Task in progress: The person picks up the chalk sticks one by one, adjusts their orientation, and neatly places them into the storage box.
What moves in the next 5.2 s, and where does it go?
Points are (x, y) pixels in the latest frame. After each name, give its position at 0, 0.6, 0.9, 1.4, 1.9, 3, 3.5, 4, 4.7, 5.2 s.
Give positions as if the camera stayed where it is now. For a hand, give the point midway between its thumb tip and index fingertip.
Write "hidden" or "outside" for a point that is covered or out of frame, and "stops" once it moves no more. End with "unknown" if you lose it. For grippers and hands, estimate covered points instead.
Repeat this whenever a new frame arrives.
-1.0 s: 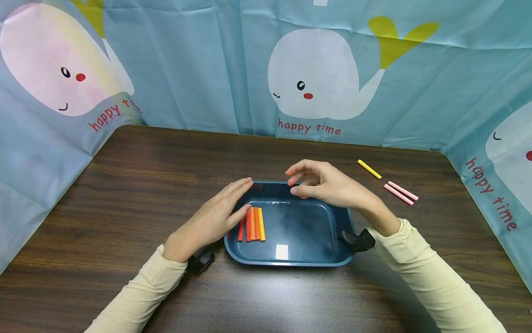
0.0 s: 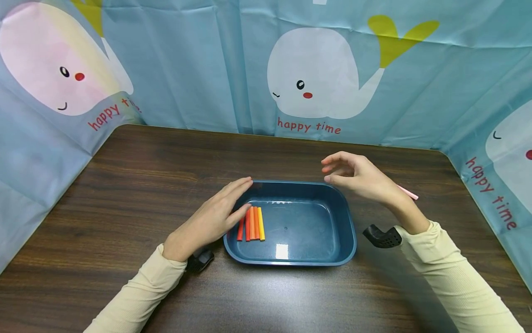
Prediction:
yellow chalk stick: (370, 168) (370, 168) (370, 168) (370, 168) (368, 168) (366, 172) (364, 171) (357, 172) (357, 176) (347, 177)
right hand: (320, 171) (336, 170) (344, 169) (352, 167) (358, 166) (361, 169) (358, 170) (352, 172) (351, 169) (339, 170)

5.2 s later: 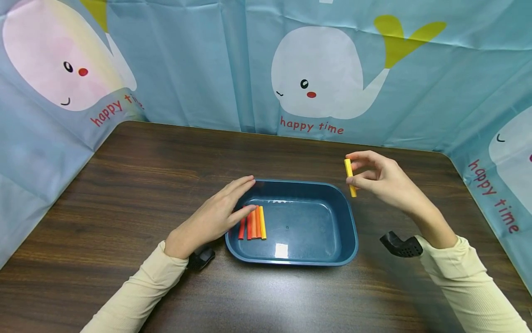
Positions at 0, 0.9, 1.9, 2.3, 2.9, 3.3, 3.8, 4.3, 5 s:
yellow chalk stick: (351, 178) (316, 186) (286, 195) (279, 205) (277, 216) (269, 222) stops
right hand: (343, 170) (307, 181) (275, 191) (267, 203) (267, 211) (267, 210) (269, 203) (287, 194) (324, 187)

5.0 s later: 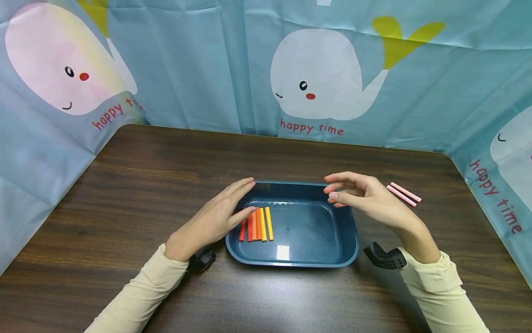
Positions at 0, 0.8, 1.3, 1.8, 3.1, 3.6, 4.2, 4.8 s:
pink chalk stick: (402, 195) (402, 195) (402, 195) (402, 195) (402, 198) (400, 199) (395, 195) (385, 192)
right hand: (324, 188) (352, 190) (362, 194) (386, 193) (395, 198) (395, 199) (388, 194) (377, 192)

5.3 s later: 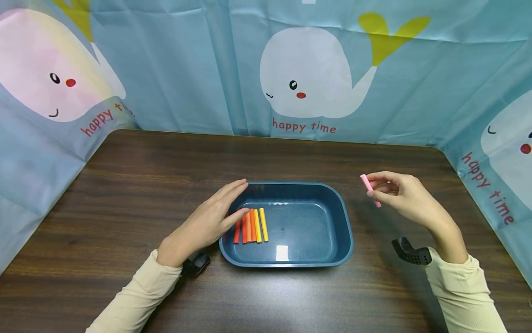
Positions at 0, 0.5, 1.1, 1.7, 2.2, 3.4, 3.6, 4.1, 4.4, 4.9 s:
pink chalk stick: (371, 191) (359, 193) (347, 196) (328, 194) (305, 201) (281, 203) (277, 206) (277, 211) (274, 217) (272, 220)
right hand: (364, 189) (352, 189) (339, 193) (320, 190) (297, 198) (271, 199) (269, 204) (268, 208) (266, 214) (264, 216)

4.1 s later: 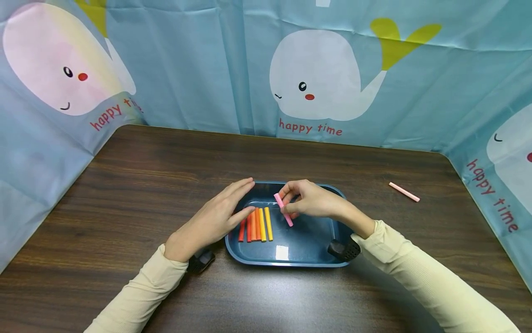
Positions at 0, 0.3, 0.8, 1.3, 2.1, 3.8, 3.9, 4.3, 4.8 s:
pink chalk stick: (283, 210) (281, 216) (278, 219) stops
right hand: (274, 208) (272, 213) (270, 215) (272, 209) (285, 201) (340, 183) (343, 183) (354, 187) (366, 189)

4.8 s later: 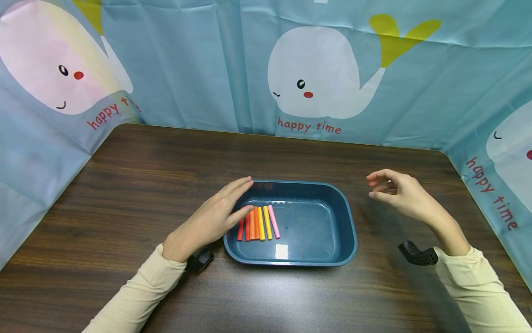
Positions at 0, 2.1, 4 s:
pale pink chalk stick: hidden (401, 190) (382, 187)
right hand: (365, 188) (393, 187) (376, 183)

